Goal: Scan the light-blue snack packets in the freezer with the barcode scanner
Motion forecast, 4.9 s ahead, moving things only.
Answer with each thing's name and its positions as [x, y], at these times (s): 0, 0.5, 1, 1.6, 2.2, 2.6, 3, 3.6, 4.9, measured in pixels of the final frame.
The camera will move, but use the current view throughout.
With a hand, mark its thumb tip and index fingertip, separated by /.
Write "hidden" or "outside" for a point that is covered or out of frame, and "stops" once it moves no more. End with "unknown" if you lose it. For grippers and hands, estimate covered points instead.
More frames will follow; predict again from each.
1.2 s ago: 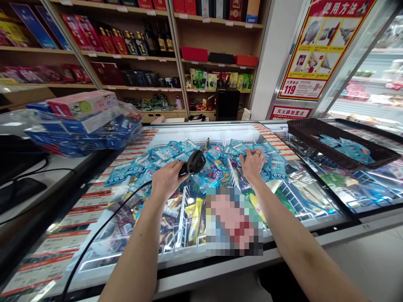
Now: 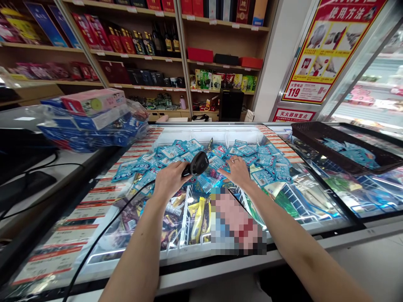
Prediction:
black corded barcode scanner: [198, 164] [203, 166] [208, 168] [209, 168] [209, 168] [209, 168] [209, 168] [206, 166] [191, 158]
light-blue snack packet: [219, 163] [223, 156] [225, 157] [225, 156] [225, 157] [224, 157] [226, 155] [260, 153] hidden
left hand: [190, 174]/[189, 165] [195, 176]/[194, 167] [200, 177]/[200, 168] [201, 176]/[201, 168] [201, 177]/[201, 169] [201, 177]/[200, 168] [201, 177]/[201, 168] [199, 175]/[199, 166] [186, 170]/[184, 161]
right hand: [220, 169]/[226, 161] [231, 161]/[233, 152] [233, 160]/[233, 152] [234, 160]/[234, 151] [233, 160]/[233, 151] [233, 160]/[233, 151] [235, 159]/[235, 149] [258, 153]/[259, 150] [218, 165]/[217, 157]

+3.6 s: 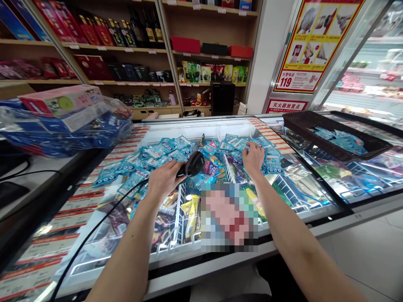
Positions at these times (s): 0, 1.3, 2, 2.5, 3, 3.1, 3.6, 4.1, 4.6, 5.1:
black corded barcode scanner: [193, 164] [176, 157] [166, 164] [166, 164] [170, 166] [171, 166] [173, 165] [188, 160] [197, 163] [193, 165]
light-blue snack packet: hidden hidden [183, 149] [182, 152] [195, 153] [196, 154] [202, 150] [213, 156] stops
left hand: [186, 175]/[185, 165] [171, 170]/[168, 161] [158, 176]/[157, 166] [157, 176]/[156, 167] [162, 177]/[161, 167] [162, 177]/[161, 168] [164, 177]/[164, 167] [177, 172]/[177, 161] [189, 172]/[188, 163] [184, 175]/[184, 165]
right hand: [247, 148]/[248, 144] [207, 163]/[206, 154] [184, 155]/[185, 141] [178, 160]/[178, 147] [194, 156]/[197, 154] [195, 153]/[198, 149] [205, 157]/[208, 145] [219, 156]/[219, 149] [213, 164]/[219, 149] [218, 163]/[221, 148]

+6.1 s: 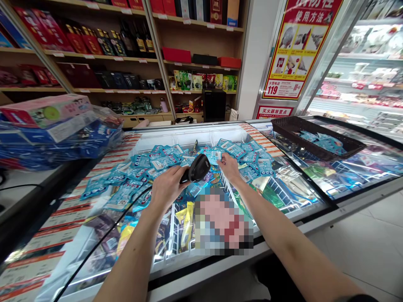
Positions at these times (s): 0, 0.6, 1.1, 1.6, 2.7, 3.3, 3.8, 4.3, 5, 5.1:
black corded barcode scanner: [198, 168] [199, 170] [183, 166] [173, 164] [175, 164] [189, 171] [191, 171] [192, 172] [183, 167] [181, 167]
light-blue snack packet: [213, 157] [213, 158] [227, 151] [235, 153] hidden hidden hidden hidden hidden hidden
light-blue snack packet: hidden hidden hidden hidden [200, 162] [210, 159] [211, 159] [213, 158] [234, 149] [235, 149]
left hand: [189, 180]/[189, 169] [190, 181]/[191, 169] [177, 178]/[174, 168] [168, 176]/[164, 169] [170, 176]/[166, 169] [180, 182]/[179, 172] [182, 182]/[182, 173] [184, 182]/[183, 173] [176, 178]/[174, 170] [175, 178]/[173, 170]
right hand: [219, 161]/[219, 158] [218, 161]/[219, 161] [235, 153]/[235, 146] [230, 156]/[230, 152] [209, 163]/[210, 163] [223, 155]/[221, 155] [223, 154]/[222, 155] [225, 154]/[225, 153] [233, 153]/[238, 145] [232, 154]/[238, 146]

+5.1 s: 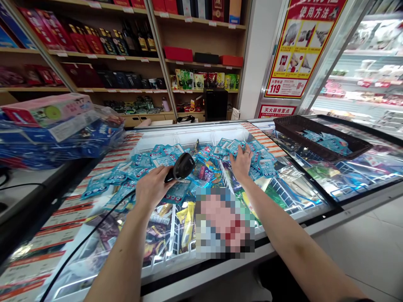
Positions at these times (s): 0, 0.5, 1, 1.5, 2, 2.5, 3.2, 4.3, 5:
black corded barcode scanner: [182, 167] [180, 166] [175, 165] [169, 169] [174, 173] [179, 173] [194, 166] [194, 170] [193, 170]
light-blue snack packet: hidden hidden hidden [191, 165] [195, 166] [204, 156] [211, 155] stops
left hand: [176, 178]/[173, 170] [175, 178]/[171, 169] [170, 178]/[167, 170] [163, 181]/[161, 172] [165, 185]/[164, 175] [170, 185]/[170, 174] [187, 177]/[184, 168] [187, 180]/[185, 171] [186, 181]/[184, 171]
right hand: [233, 154]/[239, 146] [232, 158]/[232, 151] [214, 163]/[213, 163] [196, 173]/[191, 163] [196, 167]/[202, 164] [210, 161]/[213, 155] [223, 157]/[219, 150] stops

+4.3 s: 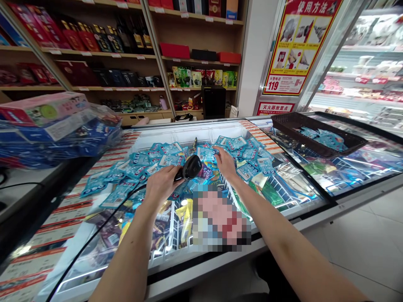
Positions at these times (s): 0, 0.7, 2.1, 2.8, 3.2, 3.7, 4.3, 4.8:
black corded barcode scanner: [191, 168] [190, 168] [191, 170] [180, 165] [175, 163] [182, 160] [199, 162] [203, 163]
light-blue snack packet: hidden hidden hidden hidden [182, 181] [206, 158] [213, 155] [213, 155]
left hand: [184, 178]/[182, 168] [183, 178]/[181, 169] [182, 182]/[183, 172] [173, 178]/[171, 168] [169, 176]/[166, 166] [177, 172]/[175, 163] [192, 172]/[190, 163] [196, 173]/[193, 164]
right hand: [217, 155]/[214, 148] [217, 155]/[214, 148] [219, 160]/[217, 152] [203, 167]/[203, 167] [179, 187]/[187, 178] [212, 161]/[215, 162] [219, 158]/[221, 157] [219, 158]/[220, 157]

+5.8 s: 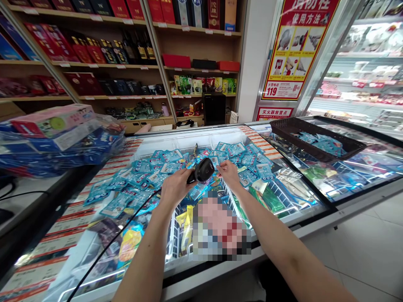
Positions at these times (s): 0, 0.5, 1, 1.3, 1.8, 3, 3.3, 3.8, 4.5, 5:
black corded barcode scanner: [203, 170] [203, 170] [206, 171] [205, 171] [195, 171] [169, 170] [160, 170] [160, 169] [187, 175] [190, 176]
light-blue snack packet: [213, 162] [214, 162] [215, 161] [215, 161] [233, 159] hidden hidden hidden hidden hidden
light-blue snack packet: hidden hidden hidden hidden hidden hidden hidden [186, 167] [207, 159] [207, 160]
left hand: [196, 181]/[194, 171] [196, 181]/[194, 170] [198, 182]/[197, 171] [198, 182]/[196, 171] [189, 179]/[186, 173] [163, 182]/[161, 175] [156, 182]/[152, 175] [156, 182]/[152, 174] [179, 187]/[179, 177] [182, 187]/[182, 177]
right hand: [218, 166]/[219, 166] [218, 166]/[219, 165] [218, 165]/[220, 165] [218, 165]/[220, 166] [235, 159]/[238, 156] [212, 169]/[210, 165] [189, 172]/[189, 168] [183, 175]/[188, 162] [216, 163]/[217, 155] [217, 163]/[216, 155]

